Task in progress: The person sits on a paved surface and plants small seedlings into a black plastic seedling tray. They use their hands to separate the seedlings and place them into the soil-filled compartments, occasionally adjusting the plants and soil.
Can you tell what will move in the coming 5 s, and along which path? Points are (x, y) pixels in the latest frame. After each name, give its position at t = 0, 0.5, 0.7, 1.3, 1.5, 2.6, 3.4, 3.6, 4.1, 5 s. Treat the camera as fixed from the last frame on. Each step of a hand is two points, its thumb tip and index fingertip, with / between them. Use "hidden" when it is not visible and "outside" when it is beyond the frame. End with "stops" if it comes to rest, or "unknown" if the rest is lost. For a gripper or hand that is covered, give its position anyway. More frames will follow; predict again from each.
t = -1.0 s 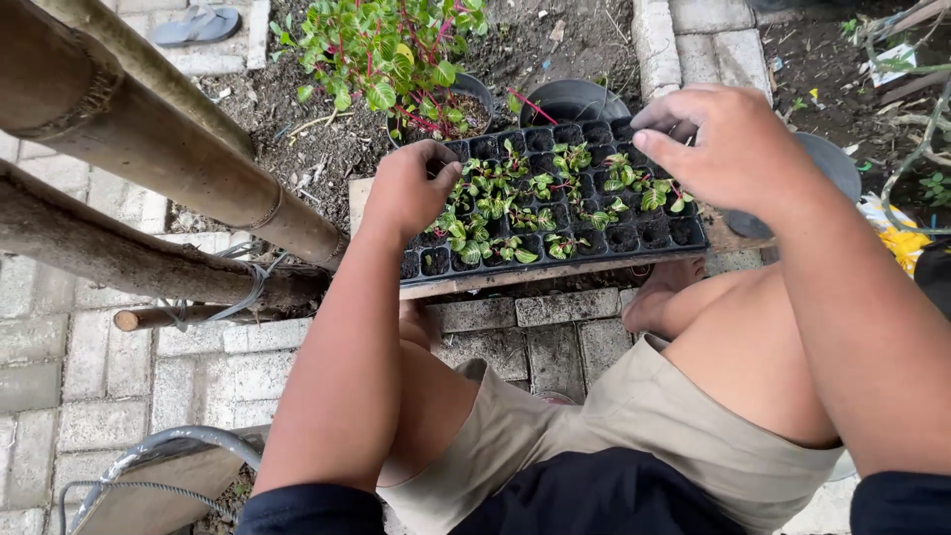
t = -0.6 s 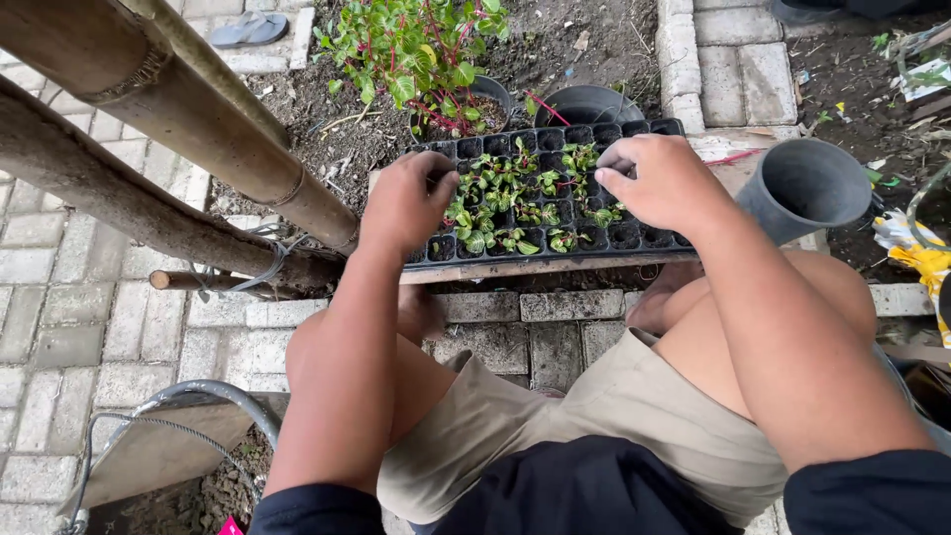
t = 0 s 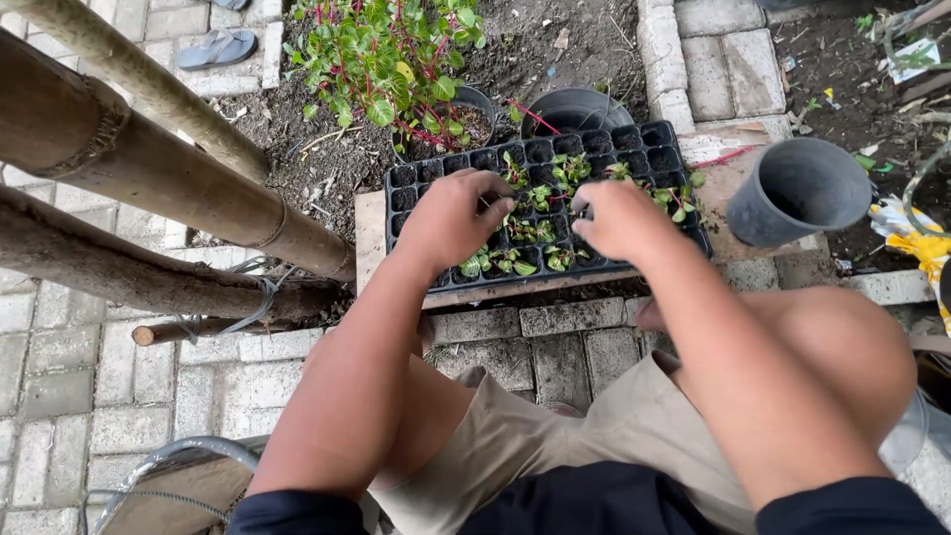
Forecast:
bunch of green leafy cuttings: (519, 184) (519, 184) (519, 184) (500, 192) (500, 196) (506, 174) (504, 170) (506, 174) (484, 165) (544, 122)
small green seedling: (560, 257) (556, 233) (526, 193) hidden hidden hidden hidden hidden hidden hidden
left hand: (503, 202)/(505, 196) (495, 205)/(499, 201) (526, 203)/(528, 183) (475, 186)/(476, 175) (469, 182)/(474, 171) (474, 162)/(480, 146) (492, 142)/(489, 151) (489, 156)/(482, 157) (469, 153)/(472, 155) (504, 93)/(526, 109)
right hand: (581, 223)/(576, 209) (564, 231)/(563, 228) (532, 191)/(533, 186) (517, 229)/(514, 222) (524, 210)/(522, 205) (555, 196)/(554, 186) (496, 173)/(498, 168) (529, 153)/(527, 143) (565, 160)/(562, 154) (527, 110)/(538, 109)

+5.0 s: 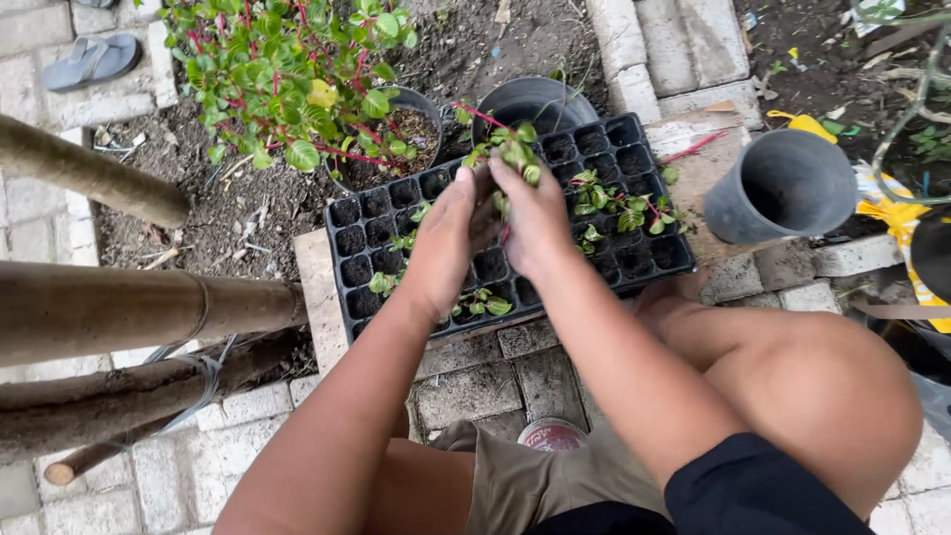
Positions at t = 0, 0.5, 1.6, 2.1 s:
bunch of green leafy cuttings: (508, 153) (739, 108) (756, 198) (756, 198)
red-stemmed leafy cutting: (648, 213) (648, 213) (621, 216) (586, 198)
left hand: (464, 163)/(490, 161) (441, 202)/(469, 204) (426, 227)/(437, 226) (461, 217)/(466, 218)
right hand: (490, 156)/(502, 146) (755, 137)/(756, 128) (639, 209)/(632, 199) (601, 199)/(603, 195)

